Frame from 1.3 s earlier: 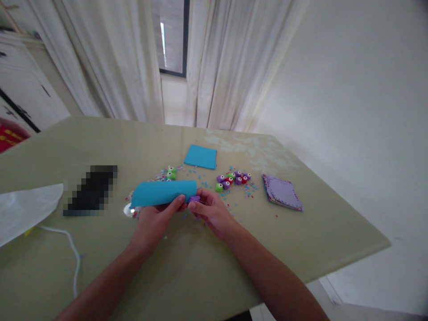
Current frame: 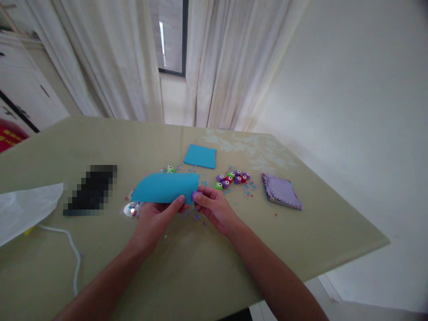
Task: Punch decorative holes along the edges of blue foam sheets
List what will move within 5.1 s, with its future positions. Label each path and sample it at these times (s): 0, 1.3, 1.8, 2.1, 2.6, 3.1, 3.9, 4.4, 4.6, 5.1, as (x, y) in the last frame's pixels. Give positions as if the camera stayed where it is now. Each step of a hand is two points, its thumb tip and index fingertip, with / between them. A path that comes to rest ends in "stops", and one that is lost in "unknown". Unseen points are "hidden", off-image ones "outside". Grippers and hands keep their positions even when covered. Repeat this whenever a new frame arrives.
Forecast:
blue foam sheet: (166, 188) (141, 164) (153, 164) (159, 164) (162, 166) (166, 168) (165, 177) (165, 190) (166, 191) (166, 195)
purple craft punch: (196, 195) (214, 186) stops
red craft punch: hidden (170, 193) (190, 198) (194, 193) (193, 196) (195, 194) (197, 192) (195, 197) stops
left hand: (187, 196)/(184, 200) (162, 181)/(156, 191) (164, 182)/(161, 187) (174, 188)/(169, 197) (177, 190)/(173, 197) (179, 192)/(174, 202) (183, 195)/(179, 202) (184, 195)/(181, 205) stops
right hand: (193, 196)/(195, 194) (177, 205)/(169, 190) (186, 205)/(187, 190) (188, 197)/(191, 192) (186, 203)/(190, 196) (190, 198)/(191, 192) (196, 186)/(196, 193) (193, 191)/(194, 198) (196, 188)/(196, 192) (190, 197)/(191, 194)

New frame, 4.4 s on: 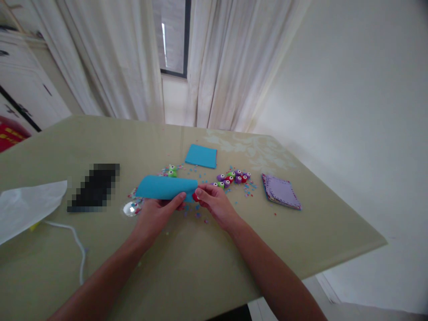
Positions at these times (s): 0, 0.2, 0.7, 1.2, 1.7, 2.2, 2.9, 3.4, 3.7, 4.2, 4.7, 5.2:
blue foam sheet: (167, 188) (168, 189) (168, 194) (168, 193) (168, 195) (163, 191) (146, 154) (146, 154) (148, 156) (154, 160) (163, 186) (163, 185)
red craft punch: (196, 195) (197, 194) (197, 194) (197, 194) (198, 194) (207, 185) (217, 184) (224, 183) stops
red craft punch: (176, 187) (176, 187) (176, 187) (176, 187) (176, 187) (176, 187) (176, 187) (185, 194) (199, 186) (205, 182) (198, 191) (199, 189)
left hand: (186, 194)/(182, 203) (187, 194)/(184, 201) (187, 196)/(185, 202) (187, 195)/(186, 203) (188, 195)/(186, 202) (183, 191)/(181, 196) (161, 179)/(155, 183) (162, 180)/(159, 185) (164, 181)/(160, 185) (173, 185)/(169, 188) (185, 193)/(181, 193) (186, 193)/(182, 194)
right hand: (195, 190)/(195, 197) (197, 187)/(197, 191) (192, 195)/(193, 193) (191, 194)/(194, 195) (188, 196)/(195, 197) (200, 188)/(201, 182) (196, 193)/(190, 179) (183, 199)/(182, 193) (197, 191)/(197, 186) (199, 185)/(201, 178) (191, 197)/(194, 192) (195, 192)/(195, 190)

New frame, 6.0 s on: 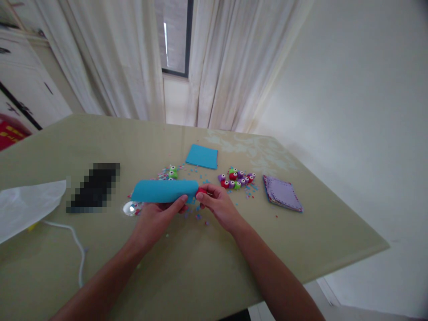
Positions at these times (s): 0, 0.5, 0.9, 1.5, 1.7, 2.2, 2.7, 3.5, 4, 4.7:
blue foam sheet: (165, 191) (171, 190) (170, 192) (168, 193) (165, 192) (155, 169) (157, 169) (160, 170) (164, 173) (173, 180)
red craft punch: (202, 192) (200, 195) (198, 198) (198, 198) (200, 191) (213, 188) (217, 187) stops
purple craft punch: (171, 184) (171, 184) (171, 184) (171, 184) (171, 184) (171, 184) (171, 184) (201, 189) (199, 194) (199, 196)
left hand: (188, 196)/(184, 202) (191, 201)/(188, 205) (192, 200)/(189, 205) (192, 200)/(189, 208) (188, 197)/(184, 206) (173, 187)/(168, 193) unknown
right hand: (194, 195)/(196, 196) (197, 194)/(199, 198) (195, 196)/(199, 203) (191, 201)/(196, 204) (199, 190)/(199, 189) (212, 191)/(209, 185) (179, 192)/(170, 180) (194, 195)/(197, 186) (191, 202)/(197, 183) (195, 195)/(193, 196)

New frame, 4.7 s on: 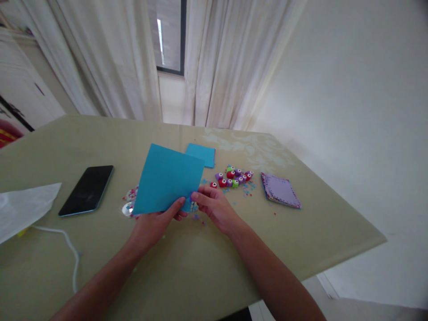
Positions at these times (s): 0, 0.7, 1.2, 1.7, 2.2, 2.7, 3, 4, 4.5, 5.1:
blue foam sheet: (169, 180) (171, 182) (158, 177) (111, 166) (119, 168) (159, 175) (158, 176) (167, 179) (169, 181) (169, 183)
purple craft punch: (195, 196) (195, 198) (207, 186) (206, 188) (212, 185) stops
purple craft punch: hidden hidden hidden (159, 189) (166, 192) (197, 186) (198, 187) (193, 192) stops
left hand: (184, 198)/(182, 206) (185, 198)/(183, 207) (178, 192)/(176, 204) (150, 177)/(152, 191) (152, 178)/(155, 193) (178, 192)/(174, 206) (178, 193)/(173, 205) (183, 199)/(178, 210) stops
right hand: (191, 195)/(190, 196) (189, 199)/(189, 196) (201, 190)/(202, 184) (208, 190)/(202, 183) (174, 195)/(167, 193) (190, 192)/(195, 185) (189, 193)/(196, 188) (192, 191)/(193, 196) stops

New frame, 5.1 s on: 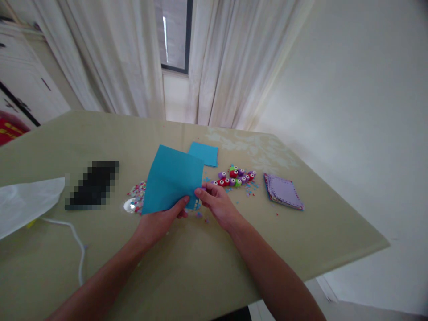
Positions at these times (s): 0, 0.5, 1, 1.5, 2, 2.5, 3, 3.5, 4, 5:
blue foam sheet: (173, 180) (170, 176) (138, 157) (127, 159) (163, 168) (170, 172) (175, 174) (178, 176) (180, 177) (183, 179)
purple craft punch: (199, 193) (209, 182) (207, 188) (209, 187) hidden hidden hidden hidden hidden hidden
green craft punch: (172, 173) (172, 173) (172, 173) (170, 171) (205, 185) (206, 186) stops
left hand: (188, 196)/(182, 209) (185, 193)/(180, 210) (156, 176)/(155, 185) (152, 174)/(155, 187) (175, 185)/(173, 201) (182, 192)/(177, 206) (184, 192)/(179, 208) (186, 194)/(180, 207) (189, 197)/(183, 214) (190, 198)/(185, 212)
right hand: (194, 190)/(196, 195) (205, 186)/(204, 177) (204, 187)/(201, 180) (176, 180)/(170, 172) (199, 192)/(199, 185) (198, 191)/(203, 181) (196, 194)/(206, 184) (196, 195)/(208, 185) (204, 187)/(205, 185) (200, 191)/(199, 189)

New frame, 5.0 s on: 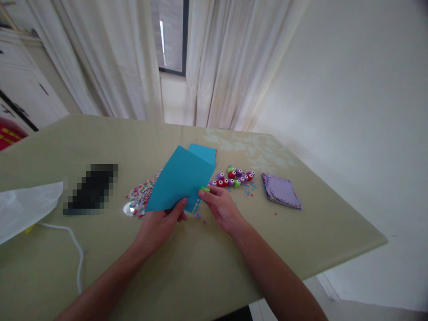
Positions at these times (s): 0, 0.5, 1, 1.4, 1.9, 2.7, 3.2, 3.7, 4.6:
blue foam sheet: (181, 181) (182, 181) (183, 181) (174, 176) (137, 164) (140, 167) (174, 176) (182, 183) (184, 184)
green craft punch: (205, 190) (205, 190) (206, 190) (211, 182) (202, 194) hidden hidden hidden hidden
green craft punch: (172, 169) (172, 169) (172, 169) (172, 169) (172, 169) (180, 177) (207, 191) stops
left hand: (188, 199)/(183, 213) (189, 199)/(183, 214) (188, 200)/(184, 216) (185, 195)/(181, 214) (157, 182)/(157, 202) (157, 182)/(160, 199) (185, 195)/(182, 215) (190, 201)/(185, 218) (191, 204)/(187, 225)
right hand: (198, 192)/(197, 190) (198, 192)/(197, 191) (198, 190)/(201, 194) (205, 185)/(204, 179) (203, 198)/(199, 191) (185, 181)/(181, 172) (200, 194)/(205, 189) (202, 196)/(209, 189) (205, 191)/(207, 193)

